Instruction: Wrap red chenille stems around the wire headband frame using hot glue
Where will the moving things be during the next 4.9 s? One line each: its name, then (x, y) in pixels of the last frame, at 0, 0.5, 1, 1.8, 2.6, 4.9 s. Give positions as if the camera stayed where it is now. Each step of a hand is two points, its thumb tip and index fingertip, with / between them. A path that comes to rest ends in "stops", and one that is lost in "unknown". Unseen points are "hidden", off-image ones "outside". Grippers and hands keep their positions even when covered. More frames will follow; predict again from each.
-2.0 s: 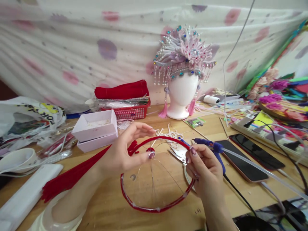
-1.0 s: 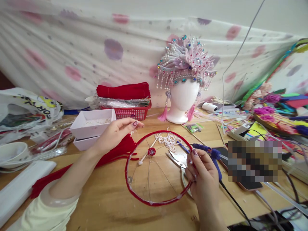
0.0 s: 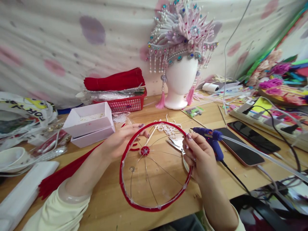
wire headband frame with red chenille rim: (156, 166) (157, 164) (157, 164) (156, 168) (158, 162) (128, 132)
left hand: (144, 127)/(142, 134) (78, 95)/(73, 103) unknown
right hand: (184, 136)/(187, 139) (186, 135)/(188, 139) (186, 136)/(187, 139) (186, 139)/(187, 141) (190, 139)/(190, 140) unknown

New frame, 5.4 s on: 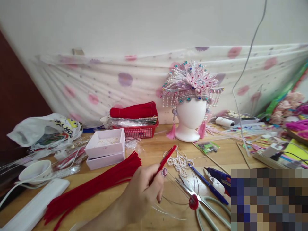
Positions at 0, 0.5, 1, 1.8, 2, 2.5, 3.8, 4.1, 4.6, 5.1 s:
wire headband frame with red chenille rim: (168, 180) (166, 180) (155, 186) (174, 203) (179, 190) (176, 198) (182, 197) (185, 199) (185, 199) (195, 209)
left hand: (169, 169)/(161, 193) (162, 165)/(161, 170) (147, 145)/(145, 155) (147, 178)/(148, 181) (154, 204)/(152, 221) outside/(143, 230) (136, 224)/(142, 226) (136, 224)/(141, 224) (137, 222)/(143, 221) (137, 228)/(142, 224)

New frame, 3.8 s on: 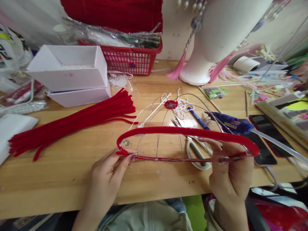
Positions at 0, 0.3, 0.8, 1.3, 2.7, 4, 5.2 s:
wire headband frame with red chenille rim: (183, 137) (184, 137) (184, 138) (193, 145) (186, 146) (192, 144) (188, 129)
left hand: (129, 154)/(135, 155) (128, 155)/(134, 154) (130, 153)/(136, 153) (129, 158)/(135, 155) (132, 152)/(134, 136) (127, 151)/(126, 111) (93, 158)/(99, 155)
right hand: (215, 154)/(210, 138) (199, 162)/(206, 145) (198, 156)/(198, 152) (199, 161)/(202, 158) (197, 166)/(196, 165) (196, 162)/(195, 162) (193, 158)/(199, 153)

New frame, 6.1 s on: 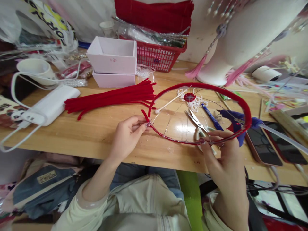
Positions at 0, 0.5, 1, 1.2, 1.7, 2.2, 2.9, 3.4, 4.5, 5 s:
wire headband frame with red chenille rim: (199, 114) (197, 112) (192, 113) (193, 112) (189, 114) (188, 115) (186, 117) (188, 116) (196, 111) (204, 102)
left hand: (152, 122)/(149, 122) (155, 126)/(149, 121) (152, 124)/(146, 121) (154, 125)/(147, 122) (150, 129)/(147, 120) (151, 129)/(146, 119) (151, 128)/(145, 118) (150, 127)/(145, 118) (155, 131)/(149, 117) (164, 132)/(161, 134)

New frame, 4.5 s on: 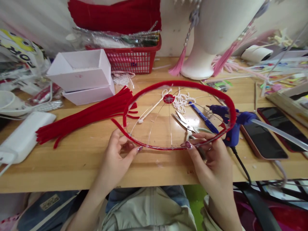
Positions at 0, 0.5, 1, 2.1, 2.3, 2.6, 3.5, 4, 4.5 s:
wire headband frame with red chenille rim: (178, 116) (183, 106) (176, 108) (166, 124) (165, 126) (162, 127) (97, 116) (122, 117) (156, 131)
thin wooden stick with glue-covered ends: (156, 105) (156, 105) (156, 105) (156, 105) (156, 105) (156, 105) (167, 99) (208, 168) (211, 150)
left hand: (138, 145)/(130, 131) (146, 146)/(146, 147) (147, 147)/(149, 150) (119, 136)/(120, 128) (119, 139)/(117, 132) (118, 142)/(122, 144) (83, 154)/(88, 151) (122, 154)/(131, 156) (141, 172)/(152, 172)
right hand: (189, 143)/(192, 137) (188, 145)/(193, 144) (182, 146)/(187, 145) (187, 143)/(186, 141) (189, 141)/(187, 137) (187, 137)/(185, 131) (169, 100)/(165, 102) (198, 164)/(195, 160) (224, 146)/(205, 147)

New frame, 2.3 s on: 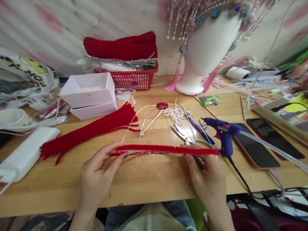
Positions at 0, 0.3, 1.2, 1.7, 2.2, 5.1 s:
wire headband frame with red chenille rim: (165, 138) (162, 139) (103, 131) (126, 131) (157, 144) hidden
thin wooden stick with glue-covered ends: (154, 120) (154, 120) (164, 114) (205, 180) (208, 160) (188, 167)
left hand: (122, 152)/(120, 145) (122, 155)/(125, 157) (88, 168)/(93, 165) (126, 167)/(135, 168) (145, 185)/(156, 184) unknown
right hand: (188, 152)/(186, 149) (186, 148)/(183, 143) (167, 114)/(163, 116) (197, 174)/(194, 171) (219, 156)/(203, 158) (204, 158)/(194, 167)

